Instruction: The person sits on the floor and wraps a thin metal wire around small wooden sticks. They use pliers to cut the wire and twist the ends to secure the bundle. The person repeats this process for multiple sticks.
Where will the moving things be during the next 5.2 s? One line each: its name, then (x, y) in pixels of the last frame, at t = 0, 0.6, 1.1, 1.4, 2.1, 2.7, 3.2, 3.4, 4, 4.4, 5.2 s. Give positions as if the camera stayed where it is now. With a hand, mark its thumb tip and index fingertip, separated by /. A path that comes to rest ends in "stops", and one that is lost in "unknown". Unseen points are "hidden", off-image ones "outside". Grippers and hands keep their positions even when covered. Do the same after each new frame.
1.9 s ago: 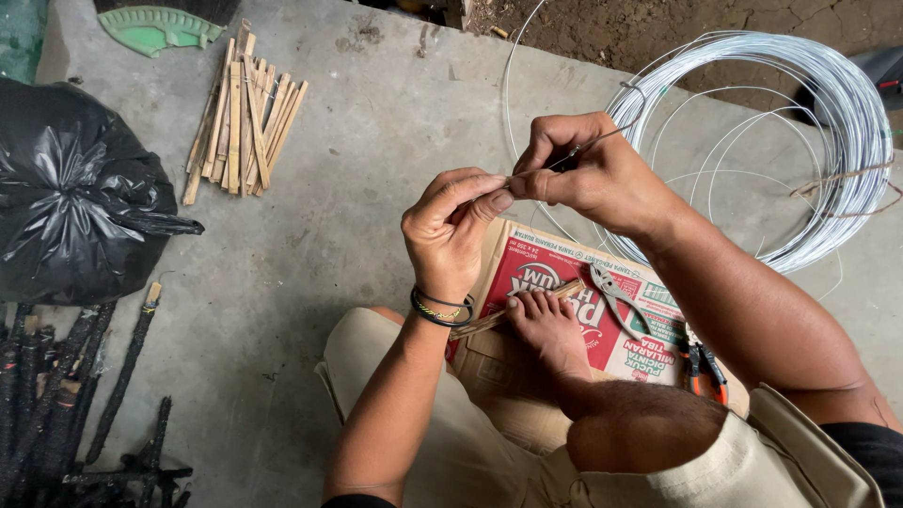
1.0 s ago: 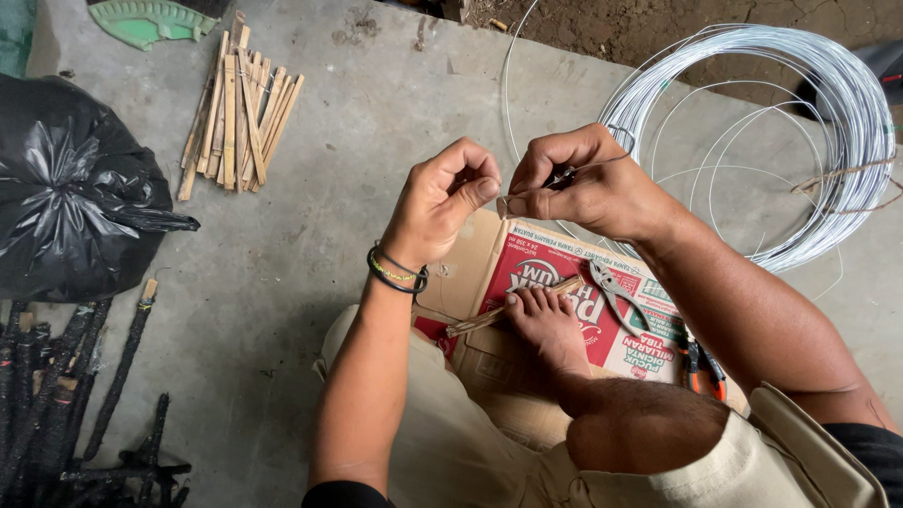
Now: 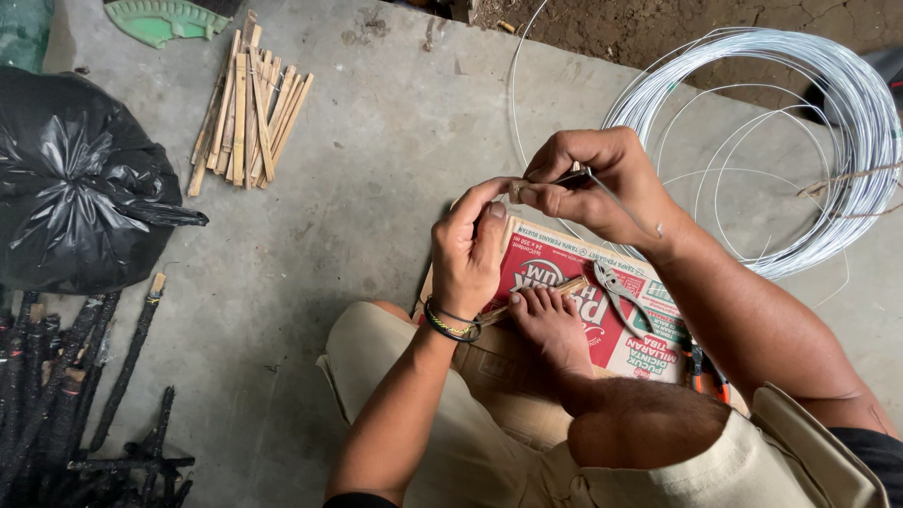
short wooden stick with wire hook: (525, 190) (526, 191) (524, 195) (525, 206) (531, 232) (536, 232) (523, 193) (507, 189) (495, 190) (493, 184) (518, 151)
left hand: (493, 205)/(507, 185) (507, 217)/(514, 207) (504, 220)/(509, 225) (508, 220)/(506, 223) (512, 213)/(510, 217) (512, 215)/(518, 221) (516, 211)/(514, 211) (512, 200)/(504, 219) (496, 200)/(490, 234) (525, 191)/(502, 151) (521, 146)/(525, 147)
right hand: (533, 195)/(545, 192) (535, 192)/(549, 192) (524, 200)/(536, 205) (524, 211)/(538, 209) (537, 241)/(543, 239) (544, 237)/(559, 238) (532, 186)/(542, 189) (515, 181)/(530, 184) (501, 185)/(511, 190) (513, 177)/(518, 155) (553, 159)/(544, 133)

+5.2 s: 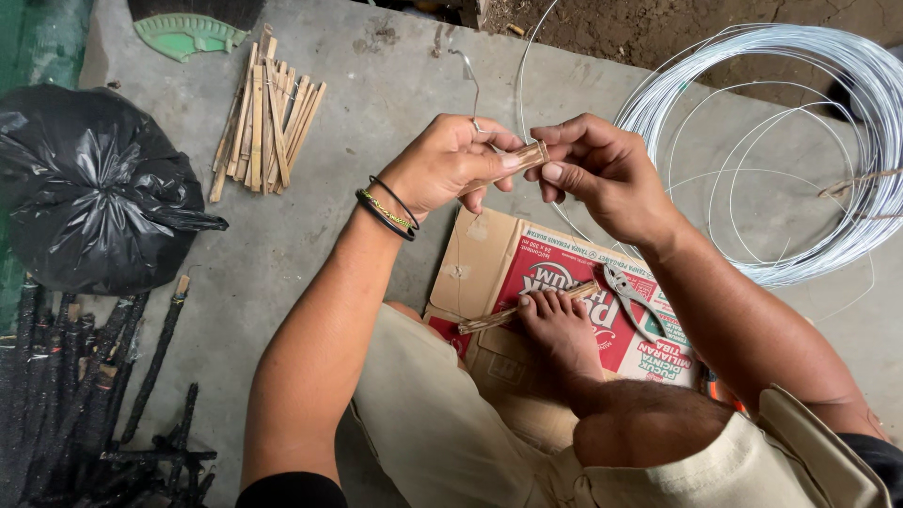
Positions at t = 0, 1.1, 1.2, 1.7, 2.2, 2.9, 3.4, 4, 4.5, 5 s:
short wooden stick with wire hook: (514, 162) (505, 174) (502, 175) (506, 184) (518, 190) (525, 204) (521, 196) (510, 202) (514, 201) (517, 198)
left hand: (515, 157)/(521, 158) (466, 189)/(472, 175) (464, 191)/(468, 179) (479, 207)/(470, 185) (492, 212)/(477, 198) (479, 223)/(486, 205) (482, 220)/(481, 198) (513, 220)/(517, 186) (518, 224)/(515, 187) (482, 234)/(475, 212)
right hand: (549, 169)/(539, 144) (517, 181)/(516, 159) (517, 180)/(516, 158) (520, 188)/(528, 170) (536, 195)/(540, 178) (546, 208)/(551, 188) (542, 197)/(550, 179) (532, 216)/(529, 176) (534, 214)/(531, 171) (537, 200)/(537, 182)

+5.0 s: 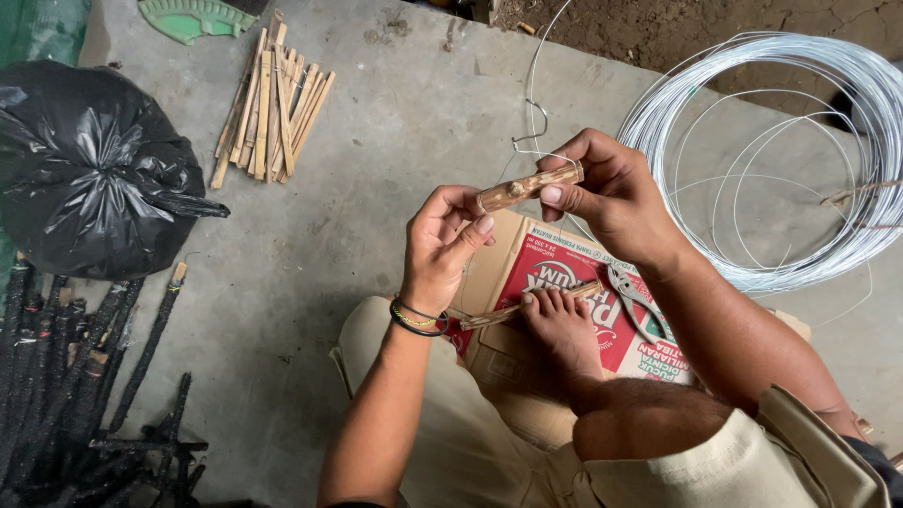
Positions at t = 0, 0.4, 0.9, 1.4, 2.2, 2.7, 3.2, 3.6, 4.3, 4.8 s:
short wooden stick with wire hook: (529, 186) (524, 187) (527, 195) (516, 214) (507, 206) (477, 137) (464, 106) (479, 110) (507, 134) (515, 159)
left hand: (492, 221)/(485, 199) (500, 209)/(486, 181) (527, 122)/(521, 124) (502, 100)/(529, 116) (508, 79)/(530, 99) outside/(479, 21) outside/(460, 6) outside/(476, 13) (474, 138)/(483, 125) (487, 187)/(480, 163)
right hand: (549, 189)/(550, 171) (543, 194)/(547, 173) (536, 207)/(542, 187) (534, 222)/(534, 200) (506, 225)/(511, 203) (551, 144)/(541, 117) (571, 210)/(567, 202) (531, 137)/(527, 108) (522, 136)/(513, 123) (534, 160)/(525, 145)

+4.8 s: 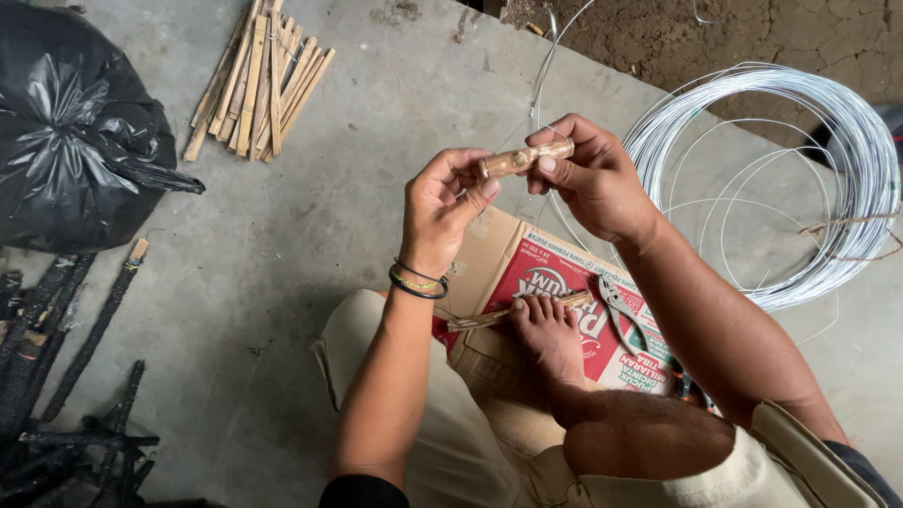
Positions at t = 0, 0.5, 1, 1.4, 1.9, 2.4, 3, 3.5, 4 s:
short wooden stick with wire hook: (525, 158) (542, 177) (535, 180) (552, 198) (560, 222) (559, 235) (551, 245) stops
left hand: (494, 183)/(488, 158) (506, 200)/(499, 173) (498, 205)/(491, 177) (516, 226)/(510, 194) (532, 252)/(526, 218) (532, 262)/(529, 234) (515, 241)/(519, 237) (522, 240)/(522, 238) (520, 238)/(529, 233)
right hand: (545, 160)/(537, 145) (558, 188)/(553, 160) (563, 193)/(561, 152) (577, 206)/(578, 186) (566, 245)/(561, 213) (567, 256)/(554, 234) (563, 242)/(555, 238) (561, 241)/(553, 238) (560, 235)/(556, 230)

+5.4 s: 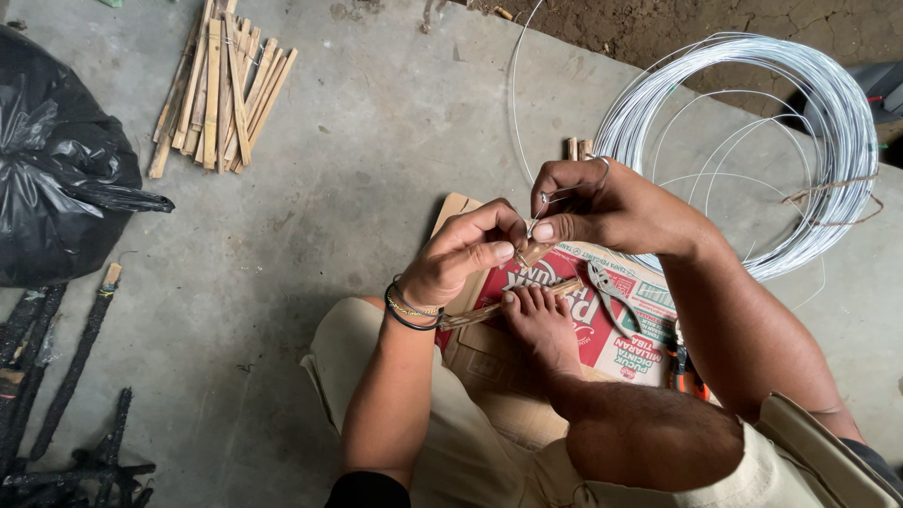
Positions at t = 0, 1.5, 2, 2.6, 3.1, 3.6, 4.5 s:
short wooden stick with wire hook: (538, 250) hidden hidden hidden hidden hidden (663, 138)
long wooden stick: (509, 305) (542, 266) (555, 267) (513, 256) (529, 265) (498, 251) (489, 240)
steel pliers with dark green handles: (610, 292) (610, 292) (610, 292) (610, 292) (611, 282) (613, 299) (578, 270)
left hand: (509, 250)/(519, 245) (475, 222)/(483, 203) (503, 273)/(494, 251) (477, 244)/(464, 225) (513, 270)/(493, 242) (523, 282)/(497, 256) (544, 284)/(534, 278)
right hand: (539, 234)/(540, 222) (510, 286)/(495, 264) (522, 286)/(517, 256) (685, 278)/(691, 270) (595, 332)/(617, 294) (611, 342)/(607, 328) (595, 315)/(589, 285)

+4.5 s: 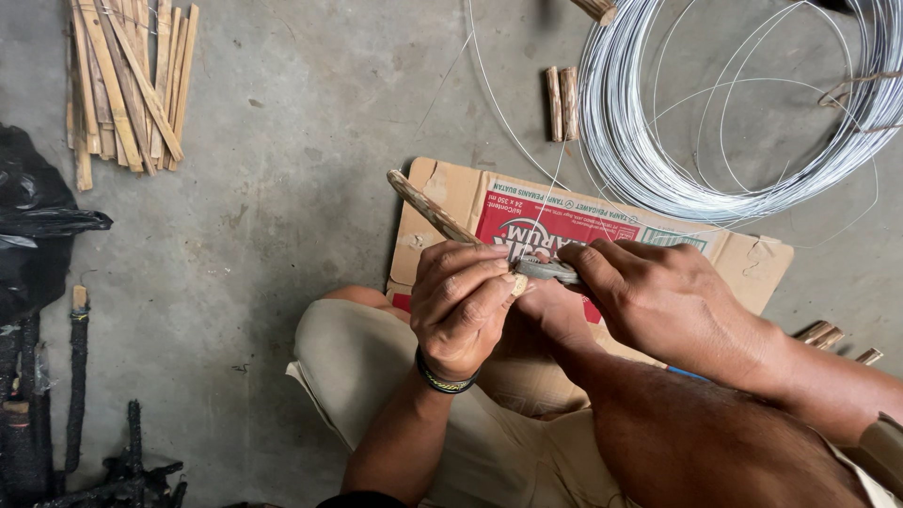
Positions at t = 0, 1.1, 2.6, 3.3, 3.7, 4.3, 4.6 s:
long wooden stick: (454, 229) (470, 239) (532, 292) (471, 241) (468, 234) (539, 312) (535, 334)
steel pliers with dark green handles: (562, 274) (563, 266) (544, 192) (557, 261) (567, 270) (556, 249) (549, 228)
left hand: (527, 276)/(511, 278) (530, 280)/(509, 276) (472, 260)/(463, 234) (516, 278)/(501, 260) (522, 281)/(511, 266) (512, 282)/(493, 255) (494, 259)/(491, 239)
right hand: (596, 294)/(585, 260) (602, 274)/(589, 248) (562, 197)/(557, 180) (584, 301)/(566, 255) (600, 307)/(582, 265) (569, 245)/(566, 222) (549, 187)/(548, 179)

